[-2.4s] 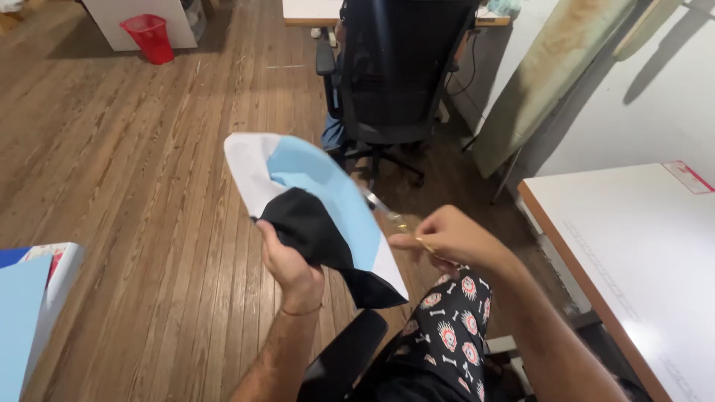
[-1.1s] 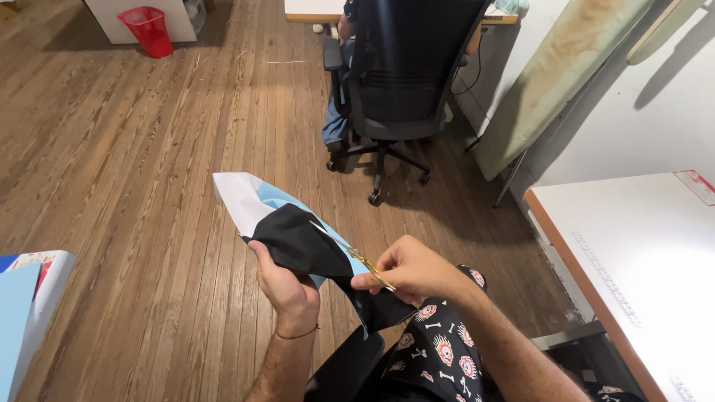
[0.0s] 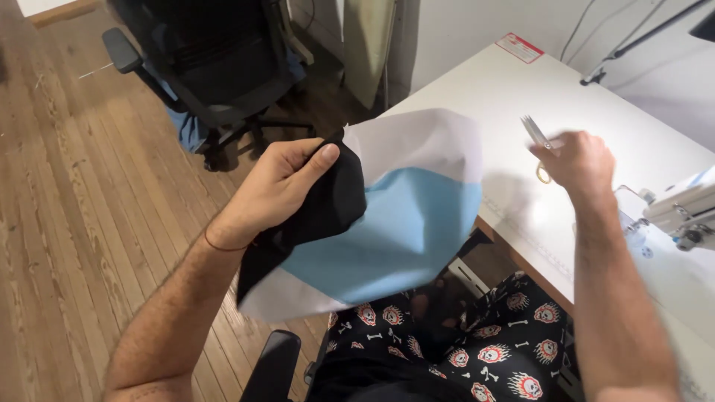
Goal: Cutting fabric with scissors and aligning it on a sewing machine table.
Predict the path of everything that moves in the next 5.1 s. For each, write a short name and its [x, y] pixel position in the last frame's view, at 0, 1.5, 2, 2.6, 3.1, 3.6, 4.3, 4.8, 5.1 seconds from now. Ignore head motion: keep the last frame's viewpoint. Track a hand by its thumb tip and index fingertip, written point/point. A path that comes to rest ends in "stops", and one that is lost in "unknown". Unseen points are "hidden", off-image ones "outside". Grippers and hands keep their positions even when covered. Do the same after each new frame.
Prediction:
blue, white and black fabric piece: [374, 218] [472, 252] [456, 259] [433, 257] [449, 247] [503, 251] [440, 259] [371, 207] [373, 236]
left hand: [334, 148]/[302, 176] [397, 190]/[386, 211] [400, 191]/[406, 203] [422, 208]/[430, 190] [393, 227]/[394, 196] [447, 232]/[444, 227] [391, 205]/[397, 182] [314, 183]/[317, 159] [372, 198]/[372, 185]
right hand: [531, 146]/[545, 146] [620, 210]/[603, 228] [590, 196]/[572, 234] [507, 194]/[506, 218] [572, 150]/[558, 175] [626, 229]/[633, 227] [425, 294]/[445, 277] [391, 273]/[408, 284] [391, 266]/[405, 269]

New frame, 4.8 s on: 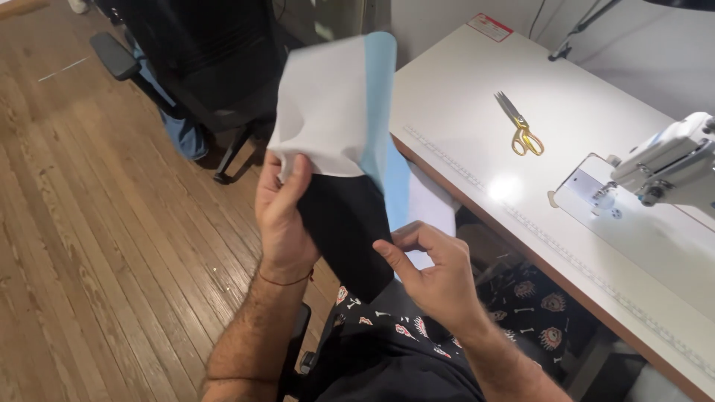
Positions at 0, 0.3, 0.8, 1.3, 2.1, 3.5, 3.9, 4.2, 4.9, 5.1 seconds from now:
blue, white and black fabric piece: [355, 179] [359, 208] [385, 220] [407, 242] [432, 243] [453, 222] [500, 241] [476, 240] [450, 254] [455, 251]
left hand: [298, 155]/[299, 134] [355, 169]/[355, 158] [361, 170]/[372, 175] [382, 187]/[403, 201] [432, 208]/[434, 186] [475, 191]/[477, 187] [380, 183]/[384, 177] [383, 155]/[386, 164] [466, 156]/[445, 176] [438, 148]/[431, 164]
right hand: [379, 243]/[395, 253] [378, 237]/[391, 239] [400, 241]/[411, 244] [481, 179]/[477, 160] [473, 215]/[462, 202] [525, 231]/[526, 199] [616, 237]/[634, 220] [649, 268]/[666, 250] [509, 223]/[533, 230] [513, 201]/[528, 208]

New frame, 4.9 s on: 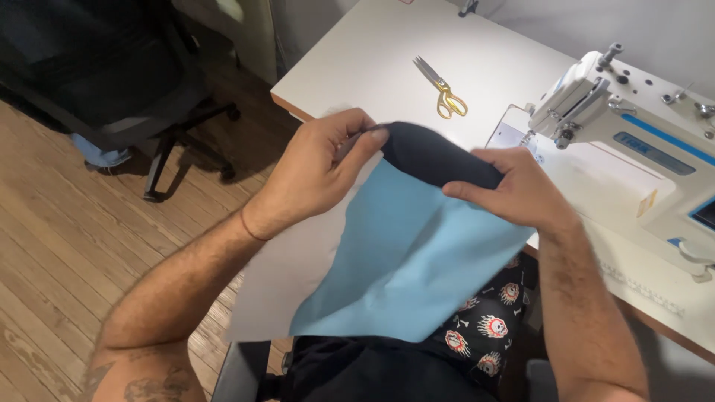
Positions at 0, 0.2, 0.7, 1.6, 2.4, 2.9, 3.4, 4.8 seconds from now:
blue, white and black fabric piece: [391, 234] [397, 230] [402, 228] [389, 214] [377, 216] [397, 269] [365, 298] [426, 295]
left hand: [382, 133]/[367, 157] [356, 128]/[354, 145] [371, 114]/[368, 148] [356, 182]/[348, 189] [331, 140]/[308, 138] [324, 256]/[314, 255] [352, 226]/[395, 211] [512, 308]/[524, 271]
right hand: [444, 190]/[468, 192] [444, 167]/[460, 170] [489, 133]/[522, 158] [439, 228]/[443, 218] [430, 318]/[428, 284] [510, 214]/[510, 221] [390, 221]/[400, 233] [360, 109]/[333, 125]

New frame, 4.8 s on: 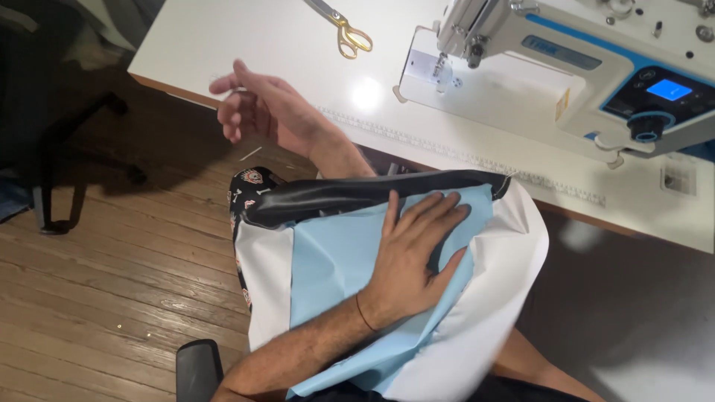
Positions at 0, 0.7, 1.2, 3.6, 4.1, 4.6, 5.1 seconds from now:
blue, white and black fabric piece: [374, 262] [412, 294] [443, 257] [443, 299] [465, 209] [423, 167] [381, 206]
left hand: [462, 250]/[466, 209] [472, 236]/[481, 212] [336, 200]/[338, 187] [540, 245]/[558, 239] [314, 221]/[312, 199] [573, 24]/[535, 42] [453, 155]/[455, 131]
right hand: [237, 67]/[213, 95] [504, 120]/[429, 176] [587, 127]/[516, 159] [397, 308]/[375, 249] [560, 175]/[548, 167] [619, 131]/[538, 80] [453, 209]/[440, 182]

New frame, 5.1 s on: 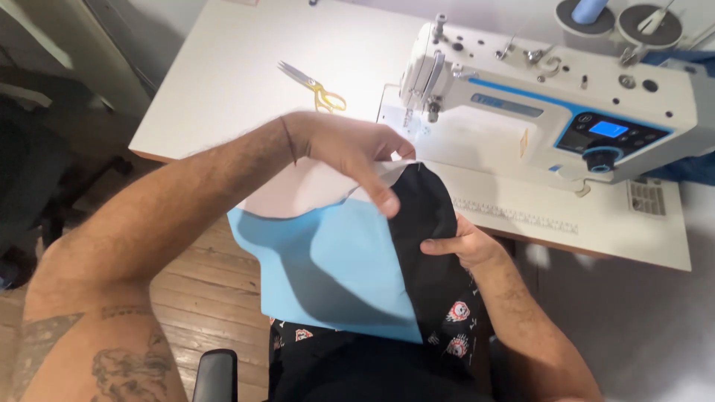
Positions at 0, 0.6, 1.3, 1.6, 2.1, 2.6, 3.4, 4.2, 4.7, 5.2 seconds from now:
blue, white and black fabric piece: [352, 251] [366, 239] [349, 260] [354, 252] [363, 266] [316, 224] [332, 236] [340, 218] [366, 211] [393, 206]
left hand: [401, 205]/[410, 179] [360, 268]/[357, 268] [307, 239]/[295, 254] [290, 246]/[280, 260] [273, 221]/[270, 245] [349, 151]/[352, 108] [394, 179]/[385, 141] [394, 156]/[366, 142] [418, 168]/[419, 153] [415, 151]/[414, 142]
right hand: [423, 247]/[408, 223] [436, 306]/[397, 276] [428, 304]/[401, 270] [465, 296]/[429, 271] [449, 342]/[464, 327] [412, 267]/[399, 267] [365, 215]/[388, 178] [367, 223]/[394, 183] [422, 198]/[430, 193] [453, 187]/[446, 193]

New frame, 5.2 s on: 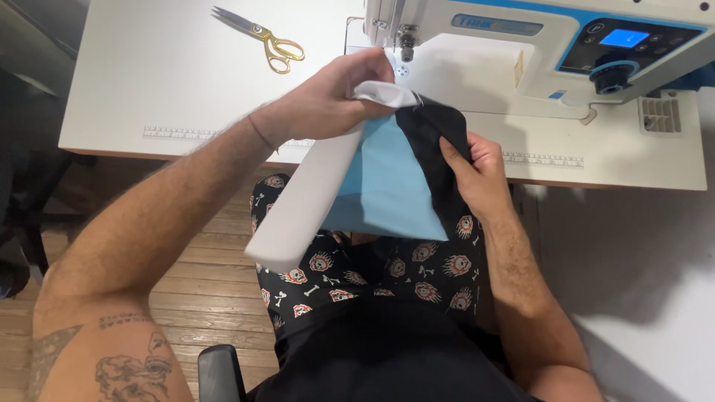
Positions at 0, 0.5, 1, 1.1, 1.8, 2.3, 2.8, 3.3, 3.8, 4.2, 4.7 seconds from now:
blue, white and black fabric piece: [374, 173] [319, 186] [275, 274] [280, 263] [286, 237] [287, 237] [292, 234] [303, 235] [295, 230] [285, 245] [311, 275]
left hand: [389, 106]/[386, 95] [175, 136]/[230, 128] [173, 340]/[205, 328] [182, 336]/[210, 323] [199, 302]/[216, 290] [250, 298]/[248, 296] [228, 293]/[230, 290] [234, 247]/[248, 255] [198, 226]/[220, 213] [174, 197]/[203, 183] [266, 188]/[271, 192]
right hand: [441, 140]/[434, 147] [418, 166]/[427, 161] [342, 310]/[325, 300] [346, 299]/[330, 289] [347, 265]/[343, 265] [341, 270]/[347, 262] [353, 273]/[342, 270] [348, 291]/[343, 282] [343, 296]/[342, 289] [324, 396]/[307, 381] [333, 245]/[345, 192]

